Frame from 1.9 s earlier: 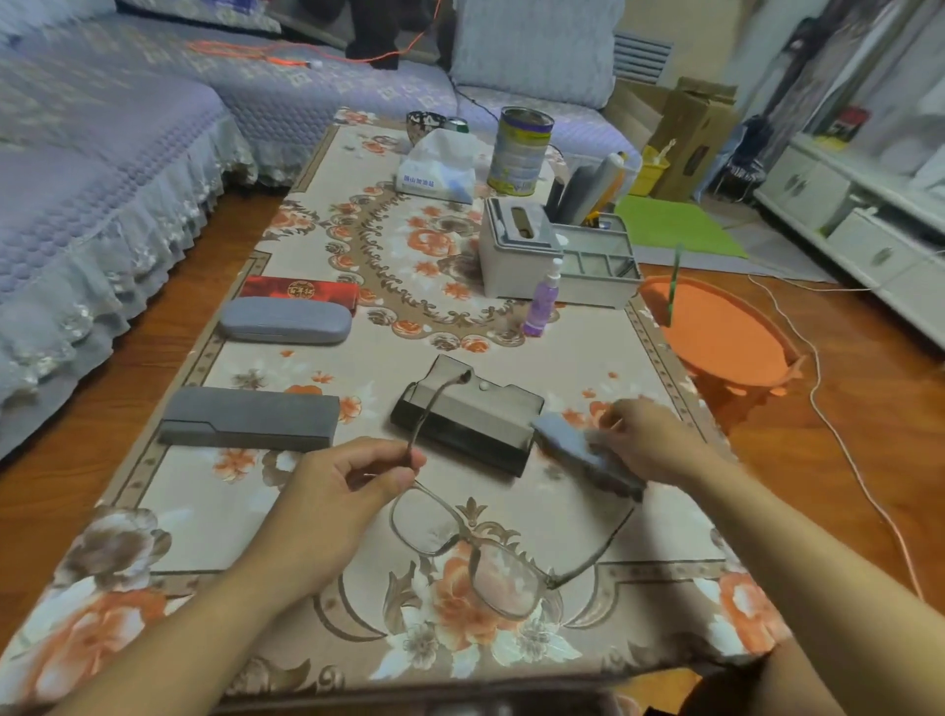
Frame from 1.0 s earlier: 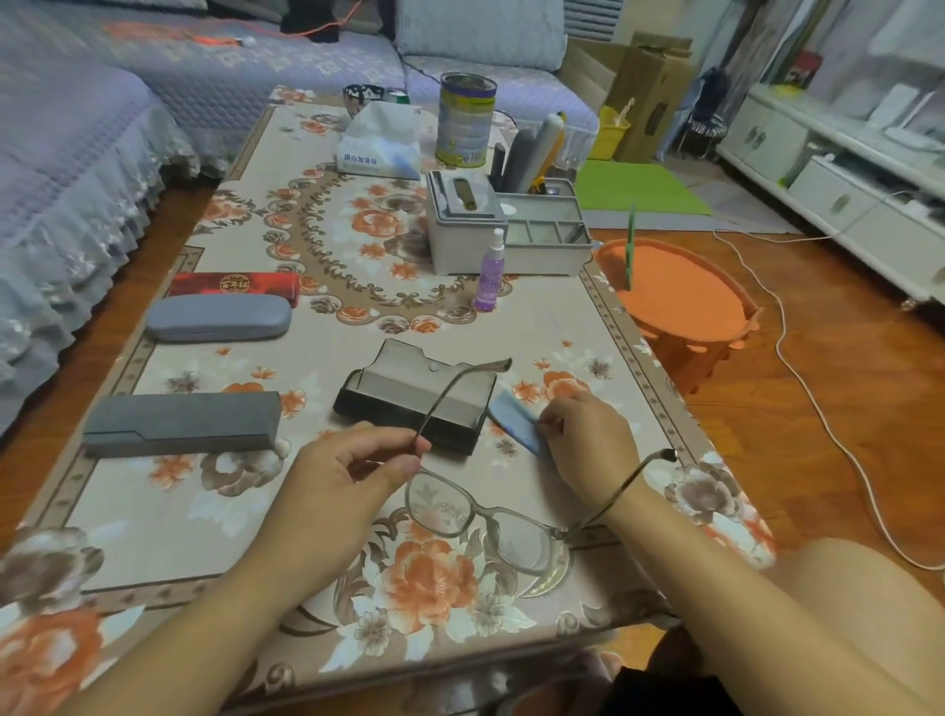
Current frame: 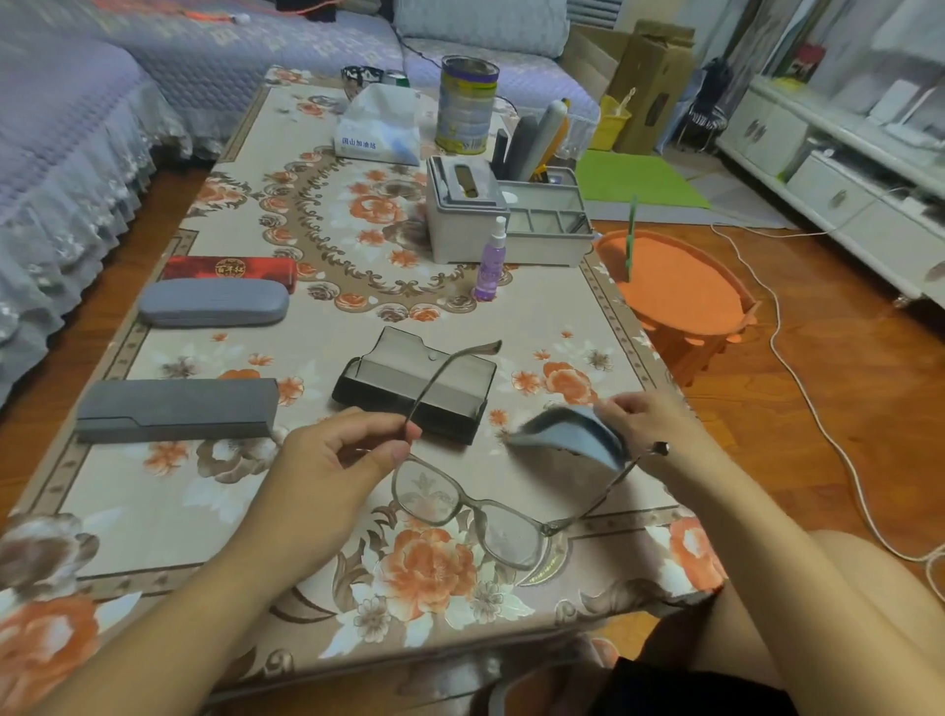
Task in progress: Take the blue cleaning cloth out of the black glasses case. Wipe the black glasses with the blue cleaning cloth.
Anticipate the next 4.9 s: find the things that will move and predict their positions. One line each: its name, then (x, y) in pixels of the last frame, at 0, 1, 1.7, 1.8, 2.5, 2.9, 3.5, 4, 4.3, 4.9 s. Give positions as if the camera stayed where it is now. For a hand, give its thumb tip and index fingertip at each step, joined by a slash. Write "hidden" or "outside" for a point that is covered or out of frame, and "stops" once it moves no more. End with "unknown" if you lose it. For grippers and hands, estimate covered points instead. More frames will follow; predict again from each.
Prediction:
black-framed glasses: (470, 503) (483, 487) (456, 496) (453, 485) (459, 536) (449, 572) (488, 428) (472, 436) (470, 451) (467, 436)
blue cleaning cloth: (569, 437) (585, 399) (472, 394) (420, 409) (394, 508) (372, 557) (467, 374) (469, 379) (470, 405) (461, 377)
left hand: (404, 443)/(423, 423) (407, 425)/(422, 403) (387, 402)/(402, 384) (380, 402)/(387, 380) (393, 420)/(409, 398) (399, 447)/(407, 420) (409, 436)/(466, 505) (433, 438)/(522, 479) (432, 454)/(520, 505) (426, 439)/(518, 495)
right hand: (598, 411)/(603, 444) (618, 346)/(622, 377) (477, 348)/(486, 380) (440, 402)/(441, 435) (362, 509)/(380, 469) (373, 485)/(382, 505) (496, 346)/(478, 348) (494, 355)/(467, 351) (482, 427)/(463, 394) (470, 408)/(453, 376)

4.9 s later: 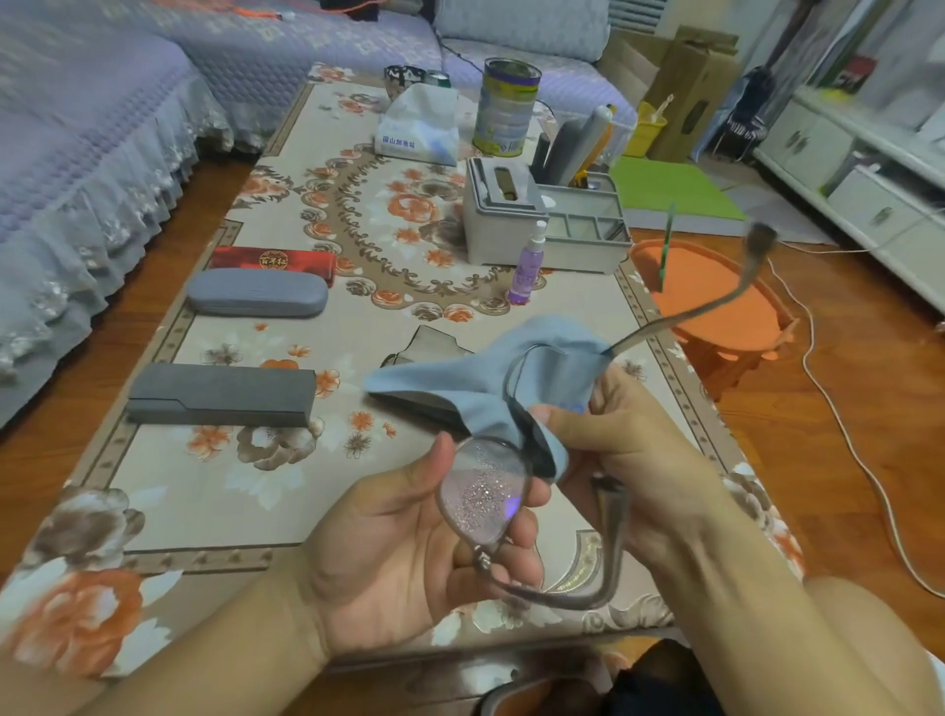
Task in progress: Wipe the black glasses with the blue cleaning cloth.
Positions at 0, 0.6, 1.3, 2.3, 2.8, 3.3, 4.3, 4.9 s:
black-framed glasses: (514, 440) (527, 463) (515, 501) (513, 526) (517, 538) (514, 550) (519, 536) (452, 403)
blue cleaning cloth: (509, 381) (577, 456) (560, 466) (569, 525) (570, 541) (562, 550) (566, 504) (606, 498)
left hand: (475, 441)/(563, 503) (490, 469)/(560, 523) (490, 490)/(523, 555) (488, 520)/(514, 587) (498, 532)/(530, 594) (492, 575)/(493, 593) (495, 539)/(535, 591) (418, 408)/(477, 428)
right hand: (518, 412)/(501, 379) (593, 413)/(607, 441) (579, 395)/(555, 398) (584, 534)/(565, 522) (581, 535)/(563, 533) (559, 533)/(561, 540) (557, 494)/(546, 511) (654, 460)/(656, 446)

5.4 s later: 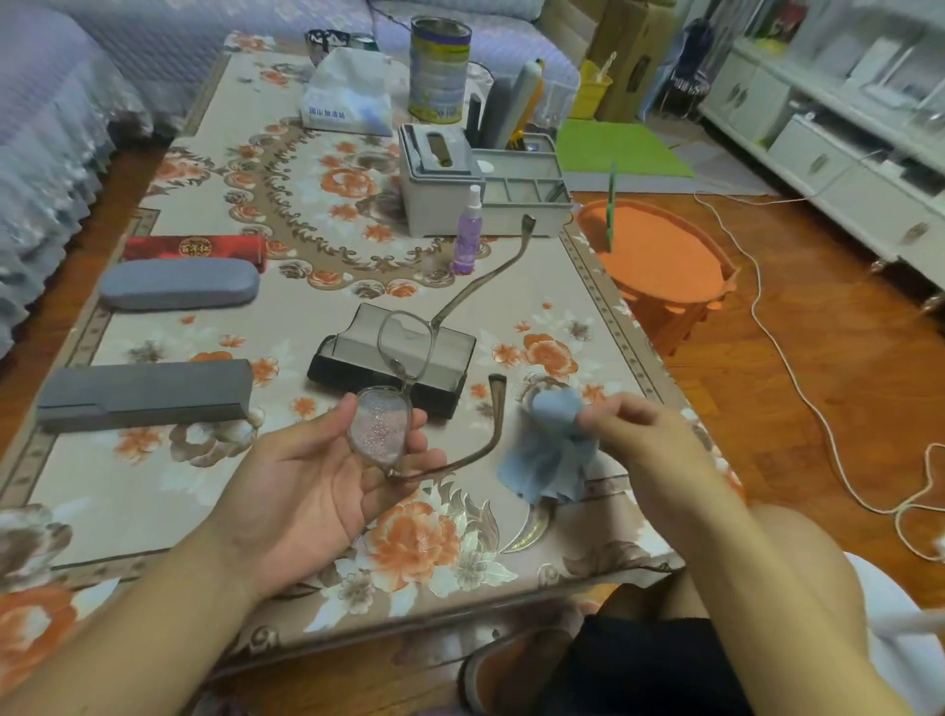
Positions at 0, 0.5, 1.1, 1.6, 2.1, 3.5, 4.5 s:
black-framed glasses: (406, 387) (414, 382) (391, 368) (390, 364) (390, 364) (377, 358) (343, 335)
blue cleaning cloth: (549, 447) (597, 407) (571, 410) (528, 400) (547, 404) (492, 459) (547, 522)
left hand: (366, 402)/(431, 412) (379, 399)/(442, 411) (352, 391)/(427, 402) (355, 390)/(429, 398) (355, 391)/(429, 396) (341, 380)/(414, 386) (297, 361)/(376, 364)
right hand: (579, 417)/(584, 429) (632, 345)/(625, 335) (568, 413)/(559, 357) (565, 373)/(539, 370) (543, 397)/(546, 355) (500, 485)/(497, 458) (570, 510)/(564, 493)

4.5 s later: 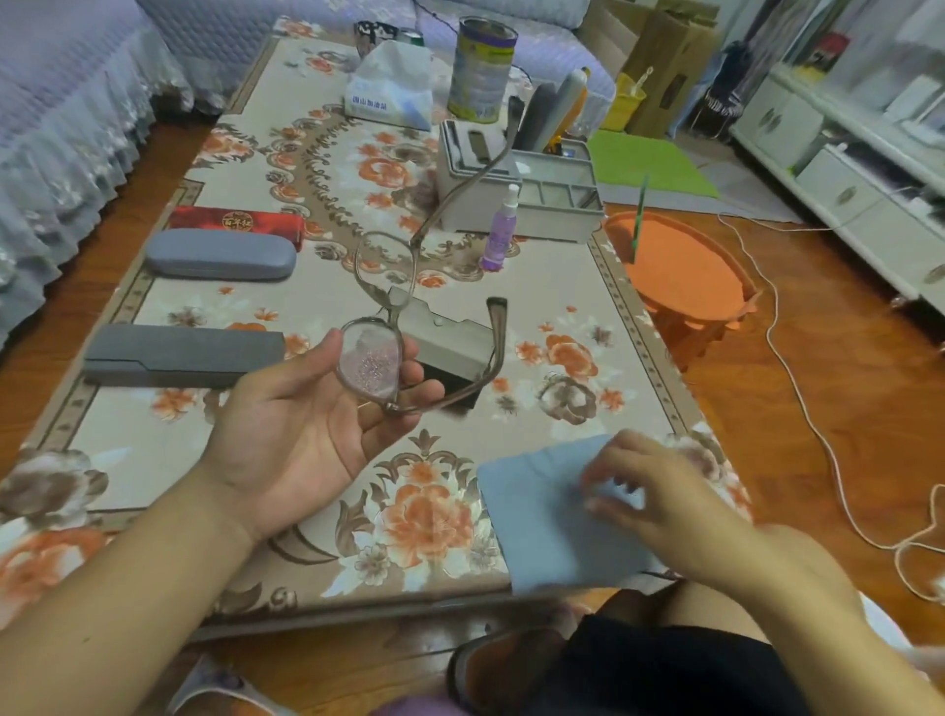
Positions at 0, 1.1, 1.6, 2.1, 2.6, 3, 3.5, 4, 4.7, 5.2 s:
black-framed glasses: (393, 313) (467, 373) (477, 377) (452, 442) (432, 453) (431, 461) (418, 437) (420, 419) (426, 424) (418, 414)
blue cleaning cloth: (561, 515) (496, 394) (491, 403) (480, 552) (463, 525) (448, 559) (440, 448) (437, 489) (426, 517) (404, 518)
left hand: (350, 332)/(419, 343) (430, 401)/(488, 411) (435, 418)/(470, 371) (355, 420)/(427, 346) (373, 418)/(426, 338) (373, 419)/(429, 350) (375, 403)/(411, 338) (372, 400)/(409, 316) (370, 399)/(416, 326) (359, 382)/(402, 310)
right hand: (585, 506)/(580, 488) (506, 384)/(481, 390) (473, 421)/(475, 444) (464, 474)/(445, 485) (452, 487)/(422, 490) (445, 499)/(409, 516) (455, 472)/(441, 448) (436, 506)/(414, 493) (423, 495)/(390, 481) (427, 445)/(390, 453)

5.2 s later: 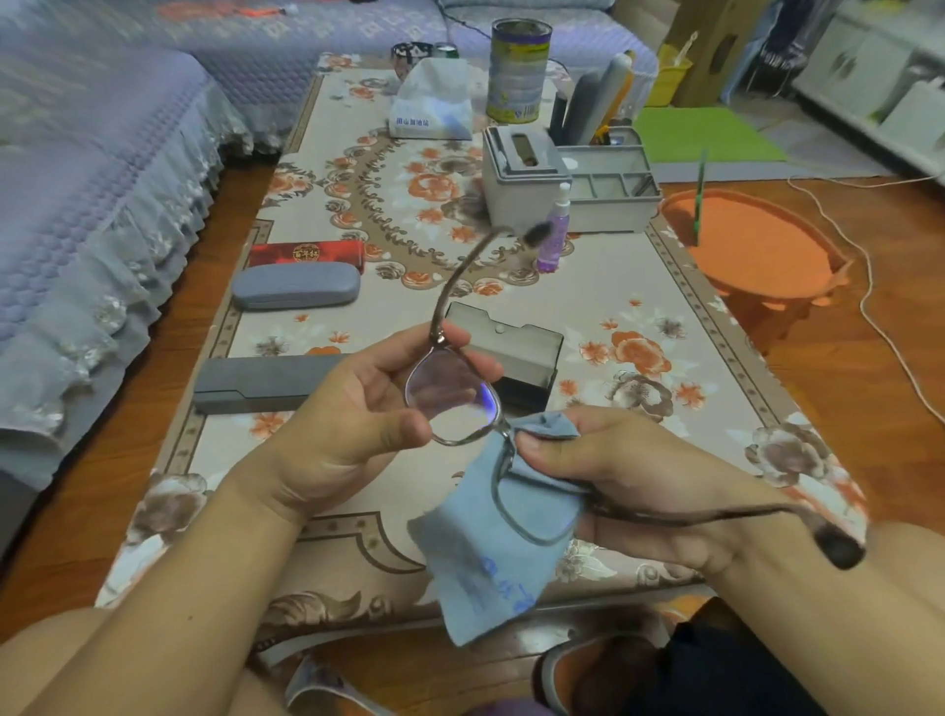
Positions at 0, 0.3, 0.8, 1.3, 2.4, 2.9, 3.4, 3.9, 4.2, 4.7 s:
black-framed glasses: (502, 430) (496, 447) (509, 449) (512, 456) (497, 405) (498, 411) (486, 409) (495, 415) (502, 431) (494, 432)
blue cleaning cloth: (495, 531) (496, 561) (539, 570) (542, 580) (571, 452) (552, 471) (515, 497) (492, 492) (557, 522) (521, 477)
left hand: (446, 404)/(475, 328) (438, 410)/(480, 328) (458, 420)/(489, 335) (458, 435)/(483, 347) (459, 419)/(462, 332) (435, 409)/(454, 322) (432, 400)/(457, 317) (432, 395)/(465, 322) (439, 403)/(471, 326) (438, 406)/(466, 337)
right hand: (511, 458)/(474, 467) (493, 530)/(471, 509) (544, 572)/(509, 551) (549, 562)/(514, 556) (584, 396)/(547, 347) (601, 279)/(596, 290) (527, 476)/(508, 490) (498, 477)/(475, 471) (554, 507)/(533, 519) (529, 454)/(508, 466)

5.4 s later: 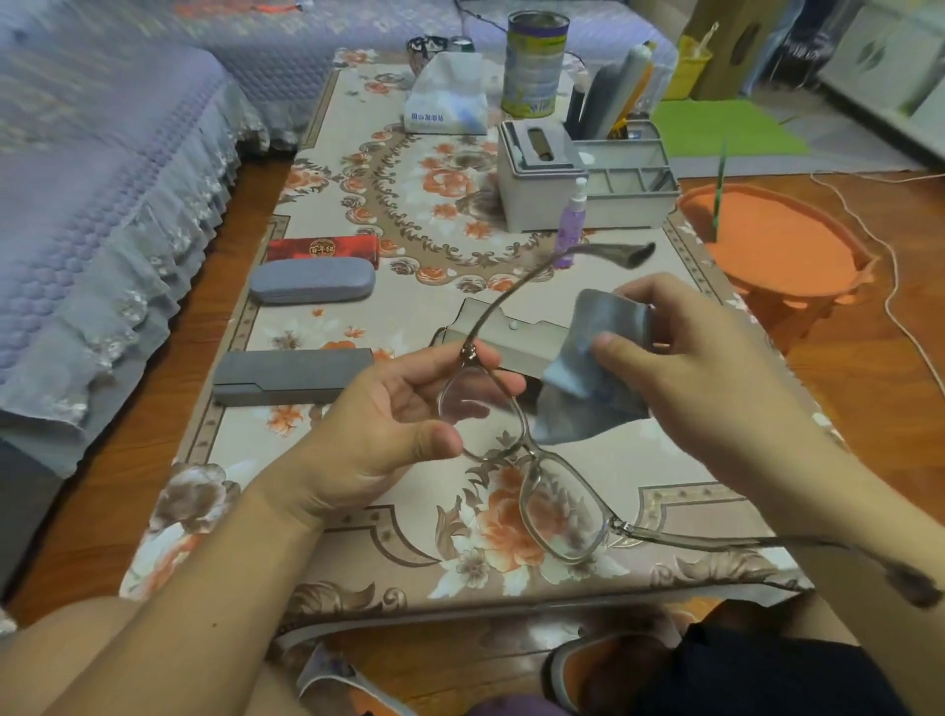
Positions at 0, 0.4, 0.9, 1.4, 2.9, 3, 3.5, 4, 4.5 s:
black-framed glasses: (529, 449) (534, 461) (546, 446) (549, 478) (561, 525) (562, 527) (558, 504) (544, 516) (528, 515)
blue cleaning cloth: (594, 372) (615, 362) (485, 412) (500, 451) (490, 488) (491, 490) (519, 447) (498, 499) (469, 480)
left hand: (475, 414)/(505, 344) (480, 411)/(525, 358) (498, 387)/(506, 351) (513, 471)/(534, 385) (502, 396)/(522, 393) (512, 400)/(533, 392) (485, 369)/(512, 368) (490, 365)/(517, 366) (496, 369)/(510, 383)
right hand: (595, 335)/(595, 321) (646, 332)/(624, 331) (541, 327)/(565, 311) (485, 435)/(462, 428) (465, 517)/(448, 489) (460, 499)/(444, 485) (525, 412)/(506, 433) (524, 479)/(480, 494) (461, 494)/(442, 468)

